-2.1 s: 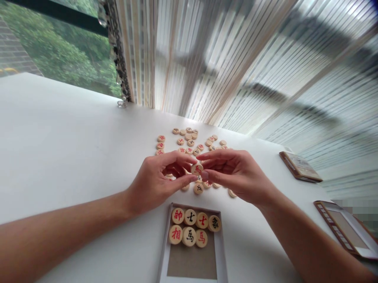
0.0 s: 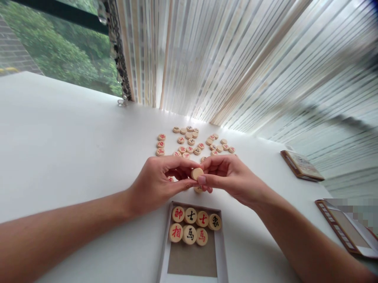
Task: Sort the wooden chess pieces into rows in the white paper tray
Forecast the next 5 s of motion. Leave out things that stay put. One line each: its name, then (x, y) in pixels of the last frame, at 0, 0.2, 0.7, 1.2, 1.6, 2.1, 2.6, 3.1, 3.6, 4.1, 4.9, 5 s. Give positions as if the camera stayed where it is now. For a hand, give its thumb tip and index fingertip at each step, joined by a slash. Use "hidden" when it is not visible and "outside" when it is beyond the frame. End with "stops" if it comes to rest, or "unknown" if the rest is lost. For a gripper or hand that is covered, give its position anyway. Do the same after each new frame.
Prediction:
wooden chess piece with red horse character: (197, 174) (198, 176) (198, 175) (200, 177) (204, 196) (223, 205) (210, 241) (205, 238) stops
left hand: (203, 184)/(205, 170) (202, 184)/(207, 173) (203, 186)/(207, 171) (199, 183)/(201, 177) (197, 199)/(205, 204) (193, 196)/(205, 198) (193, 189)/(204, 195) (193, 189)/(204, 195) (193, 189)/(204, 195) (190, 188)/(204, 192) (188, 177)/(198, 183) (188, 176)/(198, 182)
right hand: (198, 187)/(199, 178) (195, 187)/(200, 179) (200, 181)/(198, 180) (199, 191)/(197, 177) (200, 211)/(192, 192) (220, 216)/(216, 201) (214, 246)/(209, 243) (209, 244)/(203, 240) (208, 244)/(205, 239) (219, 240)/(219, 240) (244, 176)/(244, 186) (243, 175)/(244, 186)

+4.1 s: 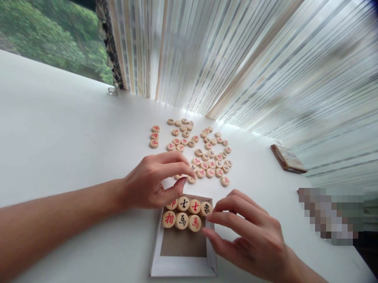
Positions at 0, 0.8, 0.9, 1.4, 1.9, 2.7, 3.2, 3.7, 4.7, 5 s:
left hand: (183, 178)/(196, 181) (181, 166)/(190, 172) (181, 166)/(190, 171) (181, 163)/(189, 169) (179, 159)/(187, 165) (180, 160)/(188, 166) (182, 160)/(189, 167) (182, 161)/(189, 167) (180, 159)/(187, 163) (181, 159)/(187, 161)
right hand: (209, 224)/(209, 224) (234, 167)/(234, 177) (234, 166)/(234, 176) (237, 163)/(235, 173) (235, 162)/(231, 163) (231, 164)/(226, 163) (230, 165)/(225, 163) (229, 165)/(225, 164) (235, 161)/(231, 159) (231, 163)/(227, 161)

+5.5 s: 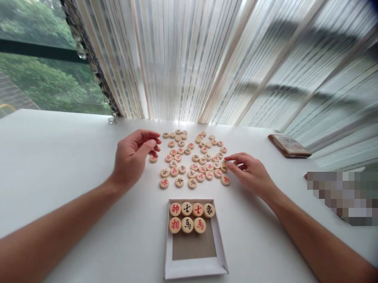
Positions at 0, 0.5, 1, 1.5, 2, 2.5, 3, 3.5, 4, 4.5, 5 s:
wooden chess piece with black chariot character: (182, 170) (182, 170) (182, 170) (182, 170) (182, 170) (182, 170) (195, 167) (211, 187) (212, 185) (213, 188) (215, 186)
left hand: (156, 142)/(159, 137) (150, 140)/(151, 137) (157, 150)/(159, 147) (156, 146)/(157, 145) (158, 148)/(159, 145) (183, 171)/(185, 166) (195, 171)/(199, 164) (213, 194)/(216, 180) (211, 185)/(215, 184) (213, 189)/(218, 186) (216, 192)/(224, 178)
right hand: (227, 162)/(223, 161) (226, 162)/(223, 160) (224, 163)/(222, 161) (224, 164)/(222, 161) (224, 164)/(222, 162) (223, 165)/(221, 162) (225, 163)/(224, 161) (213, 186)/(212, 199) (212, 189)/(210, 191) (212, 188)/(211, 193) (215, 192)/(210, 185)

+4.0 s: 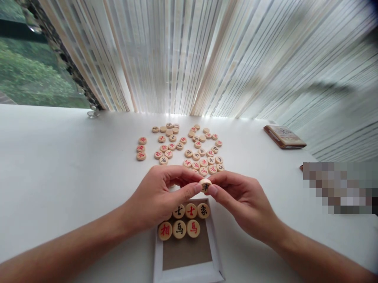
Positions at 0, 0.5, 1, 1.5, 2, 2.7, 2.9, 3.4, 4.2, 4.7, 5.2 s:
wooden chess piece with black chariot character: (205, 186) (205, 190) (208, 187) (209, 195) (211, 191) (212, 194) (211, 195) (209, 192) stops
left hand: (204, 186)/(209, 184) (206, 190)/(212, 187) (210, 195)/(218, 178) (209, 203)/(224, 192) (207, 197)/(217, 184) (210, 205)/(221, 191) (208, 202)/(220, 189) (205, 199)/(221, 185) (204, 192)/(211, 182) (206, 196)/(209, 177) (207, 198)/(213, 186)
right hand: (205, 190)/(203, 192) (204, 191)/(204, 196) (208, 195)/(202, 186) (204, 201)/(211, 201) (206, 204)/(208, 191) (204, 204)/(212, 201) (208, 195)/(211, 203) (208, 202)/(208, 198) (204, 203)/(206, 186) (209, 199)/(208, 185) (207, 198)/(204, 186)

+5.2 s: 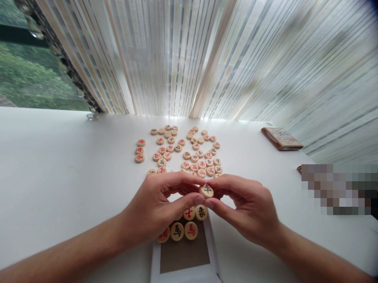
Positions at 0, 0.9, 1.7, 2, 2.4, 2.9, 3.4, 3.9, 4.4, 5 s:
wooden chess piece with black chariot character: (207, 191) (208, 203) (207, 198) (210, 205) (207, 201) (208, 200) (208, 200) (208, 204) (209, 215) (205, 245)
left hand: (203, 199)/(210, 188) (206, 208)/(213, 201) (207, 205)/(210, 194) (206, 209)/(214, 201) (207, 208)/(211, 197) (205, 208)/(211, 197) (207, 210)/(212, 193) (197, 202)/(206, 206) (177, 180)/(189, 181) (172, 178)/(182, 182)
right hand: (205, 200)/(201, 188) (196, 218)/(210, 217) (201, 215)/(206, 215) (196, 217)/(212, 220) (204, 200)/(210, 218) (206, 208)/(209, 215) (207, 200)/(211, 219) (206, 212)/(201, 203) (209, 228)/(211, 216) (209, 251)/(209, 252)

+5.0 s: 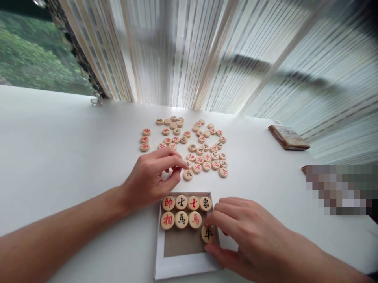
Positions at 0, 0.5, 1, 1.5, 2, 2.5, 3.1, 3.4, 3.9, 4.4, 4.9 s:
wooden chess piece with black chariot character: (208, 233) (207, 231) (207, 226) (206, 222) stops
left hand: (178, 168)/(188, 172) (180, 168)/(189, 172) (180, 168)/(189, 172) (181, 167)/(189, 172) (181, 168)/(189, 172) (180, 167)/(188, 172) (162, 146)/(169, 147) (160, 145)/(167, 147) stops
right hand: (211, 239)/(211, 240) (212, 234)/(216, 243) (213, 230)/(209, 238) (212, 225)/(207, 232) (213, 224)/(209, 232) (224, 186)/(236, 205) (237, 149)/(239, 163) (233, 151)/(235, 166) (230, 153)/(232, 167) stops

